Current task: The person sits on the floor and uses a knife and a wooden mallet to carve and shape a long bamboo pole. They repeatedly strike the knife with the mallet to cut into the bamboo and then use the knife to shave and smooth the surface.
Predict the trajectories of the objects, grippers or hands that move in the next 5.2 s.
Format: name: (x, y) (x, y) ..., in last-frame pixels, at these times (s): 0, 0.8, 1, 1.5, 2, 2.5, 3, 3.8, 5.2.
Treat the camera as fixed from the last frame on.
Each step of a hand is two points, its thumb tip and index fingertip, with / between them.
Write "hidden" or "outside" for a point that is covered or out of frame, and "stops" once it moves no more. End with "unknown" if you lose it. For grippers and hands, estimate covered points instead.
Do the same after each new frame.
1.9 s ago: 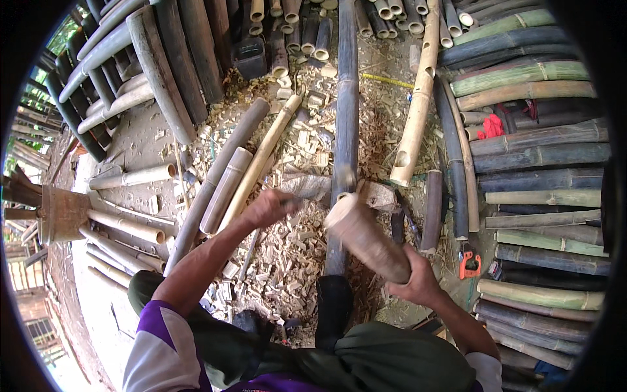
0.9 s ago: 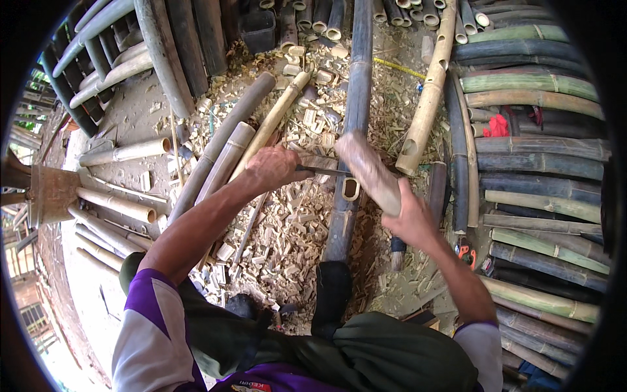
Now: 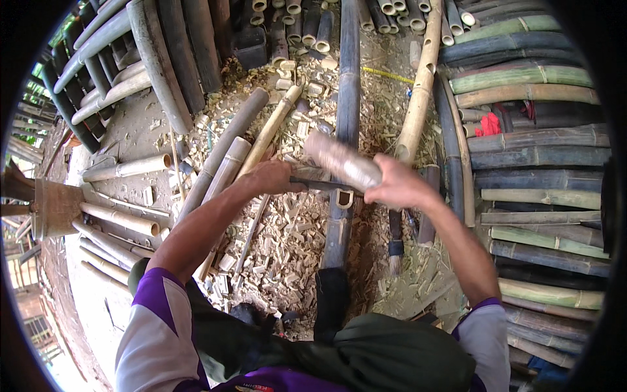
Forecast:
wooden mallet: (345, 163) (394, 169) (396, 176) (379, 178) (353, 221) (351, 215) (351, 253) (365, 168) (365, 267)
long straight knife: (313, 183) (312, 190) (308, 192) (312, 213) (306, 210) (310, 206) (312, 204) (305, 186) (287, 131)
left hand: (306, 191)/(280, 183) (302, 196)/(283, 191) (298, 198)/(286, 190) (286, 214)/(284, 208) (282, 205)/(278, 207) (282, 203)/(280, 202) (283, 203)/(280, 201) (291, 191)/(268, 188) (283, 160)/(273, 142)
right hand: (369, 197)/(373, 171) (400, 206)/(399, 184) (397, 211)/(397, 194) (385, 218)/(389, 187) (383, 211)/(378, 200) (381, 194)/(377, 192) (378, 195)/(370, 191) (371, 215)/(386, 179) (361, 285)/(379, 269)

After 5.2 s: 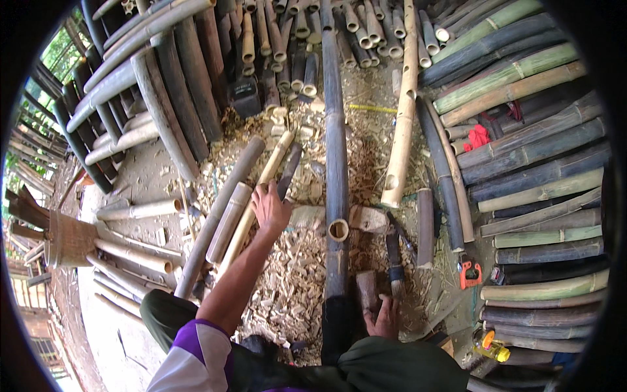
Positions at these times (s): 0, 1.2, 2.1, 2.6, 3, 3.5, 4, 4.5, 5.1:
wooden mallet: (368, 294) (369, 312) stops
curved carving knife with wrapped handle: (394, 260) (355, 244) (344, 235) (336, 234) (310, 254) (315, 261) (311, 229) (347, 271) (311, 234)
left hand: (286, 201)/(276, 185) (383, 289)/(414, 254) (389, 230)/(367, 186) (364, 267)/(384, 232) (293, 284)/(288, 267) (305, 296)/(301, 283) (282, 252)/(285, 242) (354, 303)/(342, 299) (295, 260)/(280, 252)
right hand: (367, 312)/(384, 295) (368, 268)/(368, 265) (377, 229)/(373, 218) (347, 257)/(343, 255) (333, 252)/(320, 257) (332, 249)/(324, 257) (335, 242)/(322, 242) (345, 251)/(344, 264) (327, 232)/(317, 234)

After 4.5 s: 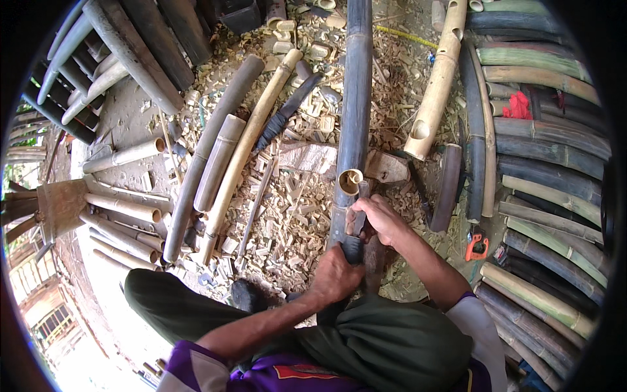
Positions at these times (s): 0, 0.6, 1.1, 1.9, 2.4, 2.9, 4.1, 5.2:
curved carving knife with wrapped handle: (354, 235) (308, 198) (320, 185) (308, 211) (346, 196) (376, 185) (361, 201) (312, 225)
left hand: (355, 265)/(343, 255) (292, 220)/(275, 207) (292, 194)/(288, 183) (300, 241)/(285, 228) (321, 206)/(314, 207) (395, 220)/(426, 203) (396, 243)/(426, 189) (300, 250)/(285, 243)
right hand: (352, 204)/(350, 218) (334, 181)/(321, 183) (344, 181)/(335, 182) (323, 190)/(317, 198) (352, 187)/(328, 183) (392, 209)/(399, 193) (366, 208)/(364, 201) (329, 202)/(323, 209)

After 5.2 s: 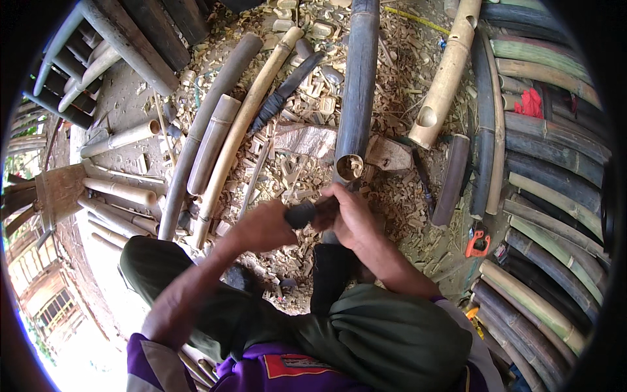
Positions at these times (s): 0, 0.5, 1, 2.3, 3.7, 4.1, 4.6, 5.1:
wooden mallet: (373, 244) (373, 244) (373, 244) (373, 244) (373, 244) (373, 244) (373, 244) (400, 257)
curved carving knife with wrapped handle: (308, 212) (317, 215) hidden hidden (400, 214) stops
chisel with wooden handle: (424, 183) (424, 183) (424, 183) (424, 183) (424, 183) (432, 201) (420, 251) (403, 223)
left hand: (294, 238)/(279, 229) (316, 242)/(303, 226) (311, 171)/(308, 170) (394, 148)/(375, 101) (355, 223)/(364, 205) (380, 238)/(398, 219) (402, 239)/(422, 230) (406, 224)/(406, 210)
right hand: (326, 188)/(320, 196) (327, 189)/(327, 194) (346, 162)/(330, 160) (380, 140)/(378, 134) (411, 213)/(422, 201) (423, 217)/(433, 215) (422, 249)/(412, 248) (382, 275)/(404, 257)

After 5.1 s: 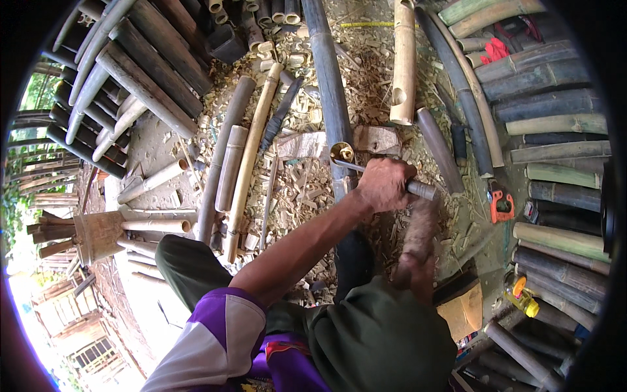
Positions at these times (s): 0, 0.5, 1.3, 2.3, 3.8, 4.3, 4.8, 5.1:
wooden mallet: (419, 235) (432, 161) (480, 142) (298, 108) (301, 116) (281, 161) (351, 121) (393, 207)
chisel with wooden handle: (387, 177) (373, 162) (389, 113) (267, 152) (267, 163) (278, 144) (289, 127) (268, 159)
left hand: (408, 195)/(404, 182) (390, 172)/(391, 160) (404, 131)/(402, 134) (279, 118)/(289, 125) (324, 137)/(334, 146) (340, 146)/(329, 134) (328, 110)/(338, 122) (288, 164)/(285, 167)
right hand: (405, 257)/(427, 239) (423, 212)/(459, 170) (450, 171)/(491, 149) (358, 161)/(350, 74) (379, 174)/(348, 79) (375, 182)/(301, 130) (388, 171)/(404, 98) (387, 239)/(410, 219)

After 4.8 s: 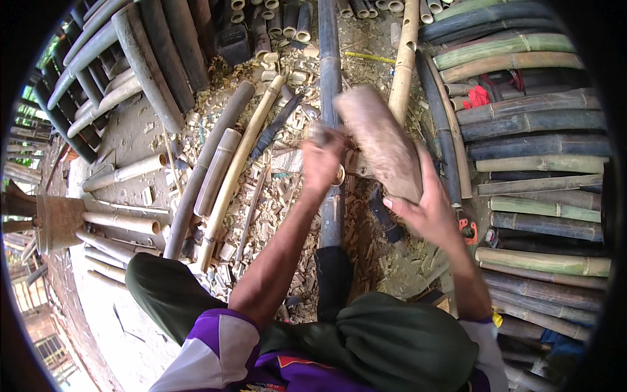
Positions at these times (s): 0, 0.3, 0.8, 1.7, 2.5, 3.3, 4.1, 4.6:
wooden mallet: (380, 145) (377, 229) (370, 237) (370, 237) (370, 237) (370, 237) (381, 157) (372, 141)
chisel with wooden handle: (320, 138) (268, 166) (273, 201) stops
short dark bamboo tube: (424, 178) (424, 178) (420, 175) (354, 175) (369, 154) (368, 166) (356, 173) hidden
left hand: (338, 130)/(346, 143) (279, 175)/(274, 178) (343, 196)/(343, 180) (364, 188)/(369, 176) (363, 186)/(390, 136) (370, 191)/(382, 159) (376, 179)/(381, 156) (376, 183)/(375, 153)
right hand: (393, 194)/(421, 134) (367, 258)/(387, 241) (417, 198)/(432, 187) (352, 220)/(376, 191) (345, 186)/(346, 149) (395, 187)/(405, 186) (382, 220)/(418, 181) (378, 211)/(407, 166)

